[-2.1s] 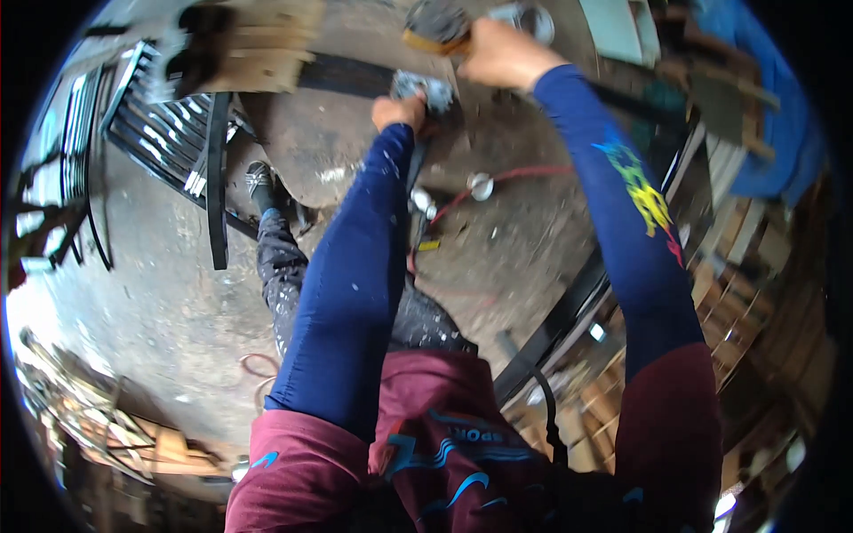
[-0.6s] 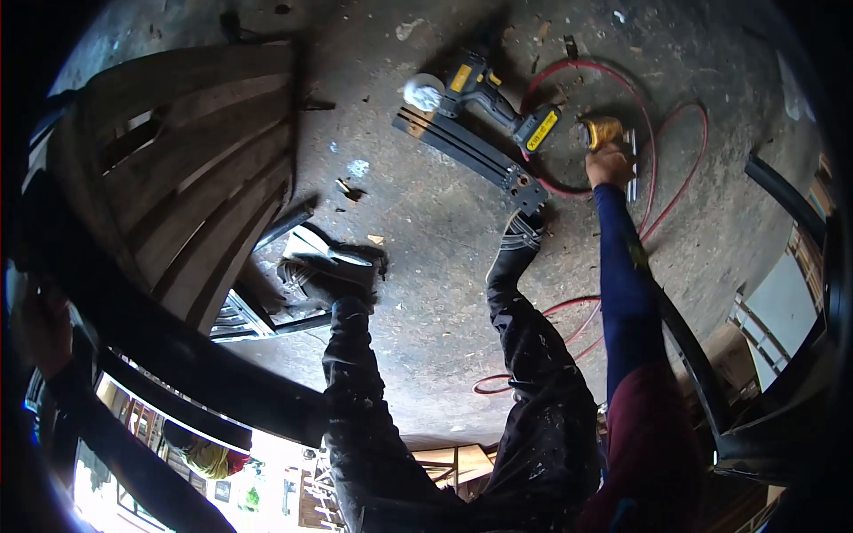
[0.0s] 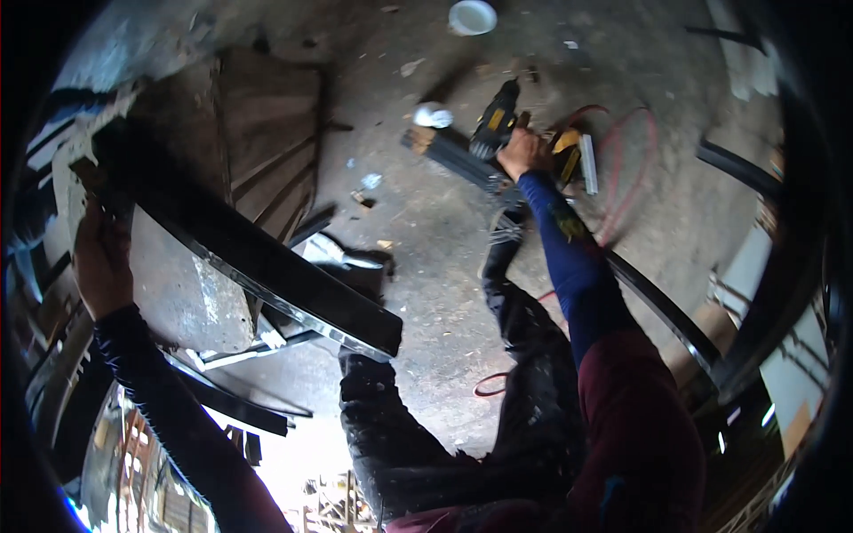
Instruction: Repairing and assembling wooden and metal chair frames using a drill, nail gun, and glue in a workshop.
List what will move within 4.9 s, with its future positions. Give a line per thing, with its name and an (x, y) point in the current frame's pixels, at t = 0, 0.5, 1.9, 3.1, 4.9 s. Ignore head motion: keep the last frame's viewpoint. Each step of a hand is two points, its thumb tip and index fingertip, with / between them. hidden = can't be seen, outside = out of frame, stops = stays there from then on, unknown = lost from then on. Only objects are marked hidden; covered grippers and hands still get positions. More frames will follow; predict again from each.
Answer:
black and yellow cordless drill: (501, 125) (590, 175) hidden hidden hidden
black chair seat frame with front legs: (153, 200) (133, 210) (152, 251) (137, 266) (133, 353)
left hand: (91, 211)/(103, 203) (113, 214)/(120, 202) (163, 194)/(156, 185) (202, 347)/(172, 346) (129, 399)/(112, 371)
right hand: (506, 148)/(522, 123) (569, 196)/(573, 180) unknown

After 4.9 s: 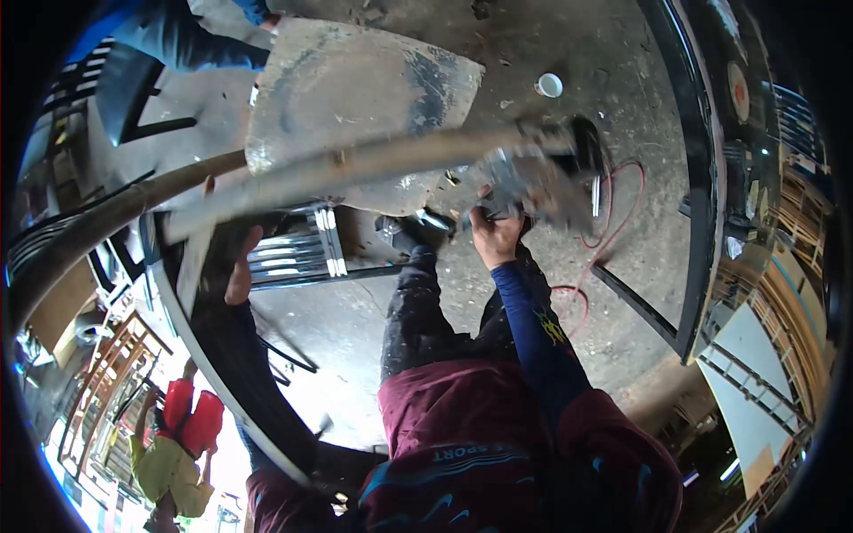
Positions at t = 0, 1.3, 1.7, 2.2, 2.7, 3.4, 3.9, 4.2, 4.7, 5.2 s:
black chair seat frame with front legs: (353, 167) (345, 75) stops
left hand: (245, 233)/(231, 207) (327, 162)/(296, 145) (443, 257)/(446, 244) (518, 262)/(512, 256) (564, 275)/(561, 269) (549, 426)/(546, 425) (408, 416)/(409, 416) (370, 424)/(369, 419) (288, 410)/(289, 408) (267, 350)/(264, 356)
right hand: (475, 208)/(476, 202) (426, 164)/(461, 147) (709, 304)/(713, 304) (717, 259)/(719, 254) (756, 267)/(758, 258) (557, 231)/(555, 225) (362, 333)/(359, 328) (284, 392)/(280, 391) (244, 366)/(243, 365) (280, 389)/(281, 387)

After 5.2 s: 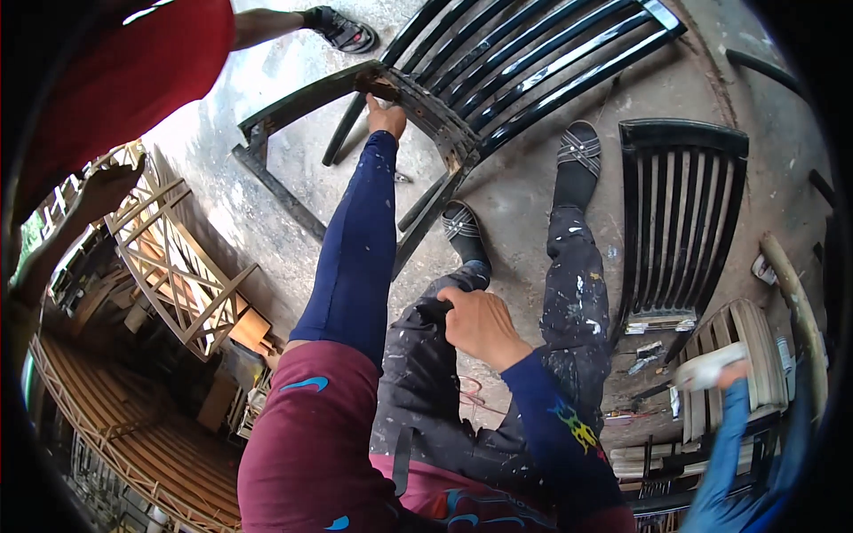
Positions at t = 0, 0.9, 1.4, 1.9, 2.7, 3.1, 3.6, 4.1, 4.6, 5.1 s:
left hand: (393, 103)/(368, 91) (436, 160)/(440, 156) (444, 156)/(446, 149) (439, 158)/(438, 152) (321, 312)/(324, 304) (289, 348)/(294, 349) (319, 398)/(324, 386) (331, 433)/(337, 422) (351, 483)/(362, 471) unknown
right hand: (456, 312)/(447, 296) (443, 296)/(436, 282) (442, 291)/(435, 276) (443, 291)/(434, 274) (597, 323)/(617, 318) (565, 364)/(564, 365) (482, 449)/(478, 439) (526, 456)/(526, 448) (545, 494)/(547, 489) unknown

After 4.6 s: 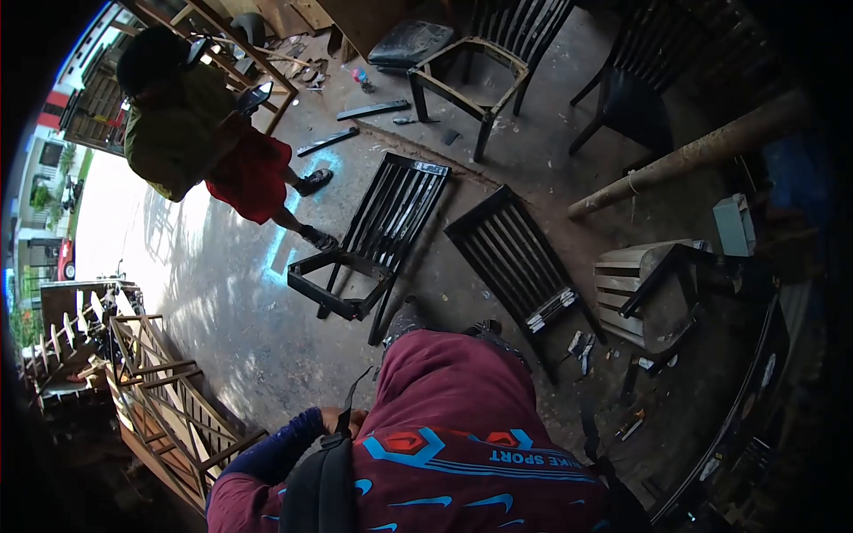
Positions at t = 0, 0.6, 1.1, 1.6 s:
left hand: (354, 433)/(363, 434) (131, 173)/(135, 201) (148, 177)/(160, 171) (384, 219)/(382, 220)

